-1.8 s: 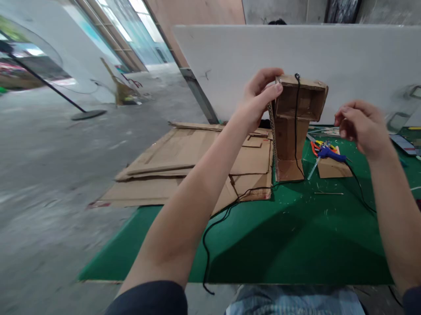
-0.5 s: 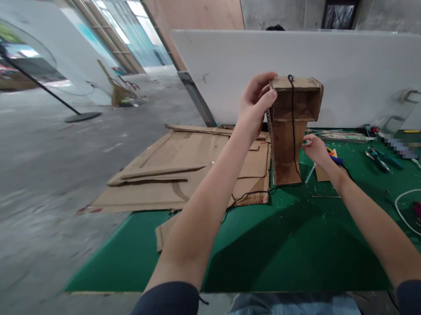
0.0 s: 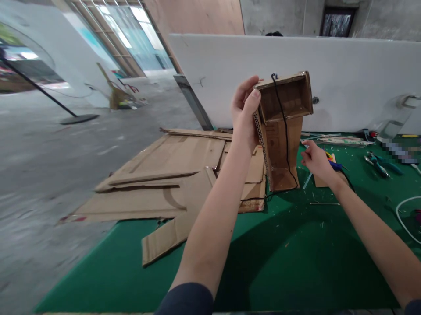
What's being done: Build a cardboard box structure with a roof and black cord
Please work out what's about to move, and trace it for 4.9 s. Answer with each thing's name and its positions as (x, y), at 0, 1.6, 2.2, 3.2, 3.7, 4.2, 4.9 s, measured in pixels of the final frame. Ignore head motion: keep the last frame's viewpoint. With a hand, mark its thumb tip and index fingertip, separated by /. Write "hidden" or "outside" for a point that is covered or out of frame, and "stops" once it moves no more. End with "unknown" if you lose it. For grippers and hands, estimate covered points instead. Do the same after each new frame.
small open cardboard box: (284, 97) (284, 93) (290, 108) (284, 112) (285, 111) (289, 111) (284, 106)
black cord: (287, 133) (285, 133) (287, 140) (283, 143) (282, 142) (286, 106) (285, 165)
left hand: (257, 89)/(257, 78) (255, 84)/(258, 78) (266, 92)/(267, 83) (263, 100)/(267, 94) (263, 93)/(268, 93) (265, 93)/(271, 91) (259, 88)/(266, 87)
right hand: (303, 153)/(300, 144) (304, 138)/(299, 122) (296, 136)/(294, 138) (294, 131)/(294, 139) (296, 144)/(296, 130) (261, 133)/(259, 124) (257, 124)/(251, 108)

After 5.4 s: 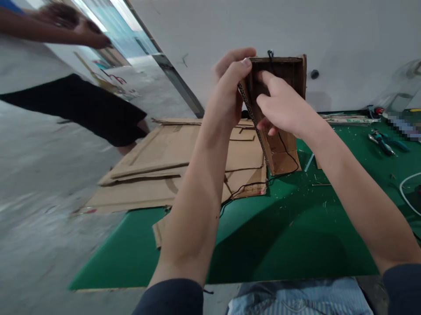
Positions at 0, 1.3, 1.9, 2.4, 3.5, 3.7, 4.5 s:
small open cardboard box: (278, 81) (283, 82) (283, 81) (284, 82) (288, 82) stops
black cord: (283, 144) (283, 70) (280, 62) (282, 63) (287, 64) stops
left hand: (249, 61)/(253, 53) (260, 71)/(260, 63) (261, 69)/(262, 61) (263, 73)/(266, 63) (266, 70)/(270, 63) (265, 70)/(269, 63) (267, 66)/(270, 64)
right hand: (250, 98)/(243, 79) (278, 116)/(280, 85) (281, 105)/(284, 90) (280, 111)/(283, 87) (285, 105)/(287, 80) (283, 106)/(285, 79) (281, 106)/(286, 76)

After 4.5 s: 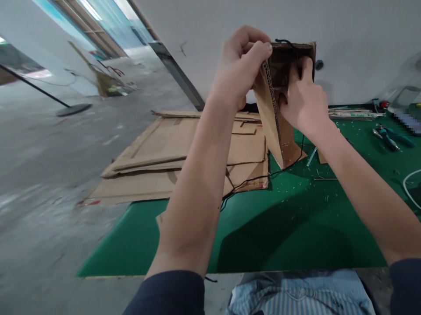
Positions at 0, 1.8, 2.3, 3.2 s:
tall open-sided cardboard frame: (283, 114) hidden (285, 117) (293, 117)
small open cardboard box: (291, 69) (291, 103) (290, 108) (295, 133)
black cord: (293, 48) hidden (309, 107) (354, 77)
right hand: (285, 97)/(290, 65) (309, 114)/(309, 97) (309, 120)/(317, 121) (408, 30)/(383, 42)

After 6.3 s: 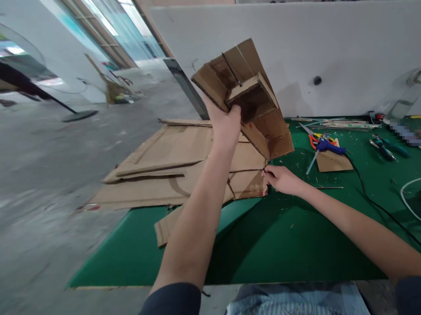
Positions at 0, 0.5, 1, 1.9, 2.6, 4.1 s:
tall open-sided cardboard frame: (253, 105) (279, 119) (289, 121) (285, 121) stops
small open cardboard box: (253, 98) (282, 110) (294, 115) (288, 115) (289, 113) (289, 119)
black cord: (266, 171) (268, 188) (289, 86) (283, 84) (283, 83) (284, 87)
left hand: (242, 103)/(219, 83) (270, 115)/(263, 84) (283, 117)/(276, 92) (274, 118)/(269, 86) (272, 117)/(266, 84) (282, 125)/(264, 91)
right hand: (265, 174)/(265, 180) (270, 186)/(271, 187) (304, 167)/(293, 169) (294, 163)/(302, 159) (304, 67)/(299, 64) (302, 116)/(296, 111)

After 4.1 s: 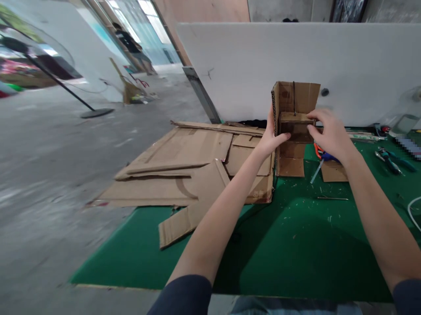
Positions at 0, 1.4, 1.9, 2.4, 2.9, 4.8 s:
left hand: (290, 133)/(274, 101) (293, 136)/(281, 107) (290, 136)/(281, 108) (284, 138)/(282, 112) (284, 138)/(282, 112) (286, 137)/(283, 105)
right hand: (310, 126)/(304, 121) (301, 107)/(303, 108) (307, 101)/(312, 108) (303, 107)/(303, 109) (307, 112)/(305, 113) (305, 117)/(303, 118)

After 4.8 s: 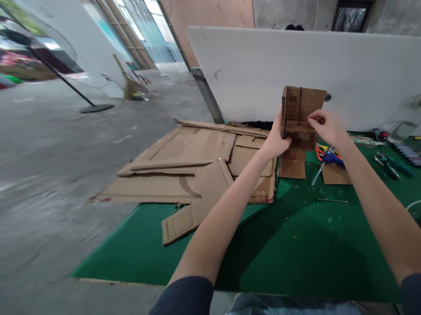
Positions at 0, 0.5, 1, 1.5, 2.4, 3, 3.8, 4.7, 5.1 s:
left hand: (289, 139)/(287, 109) (288, 138)/(283, 109) (288, 139)/(288, 115) (287, 139)/(289, 115) (288, 140)/(289, 113) (287, 140)/(289, 115) (286, 138)/(287, 114) (284, 139)/(283, 115) (282, 140)/(283, 121)
right hand: (309, 121)/(307, 122) (310, 120)/(308, 122) (313, 122)/(312, 124) (317, 118)/(313, 116) (290, 123)/(290, 127) (295, 117)/(295, 124) (327, 210)/(326, 207) (333, 200)/(324, 198) (332, 210)/(320, 200)

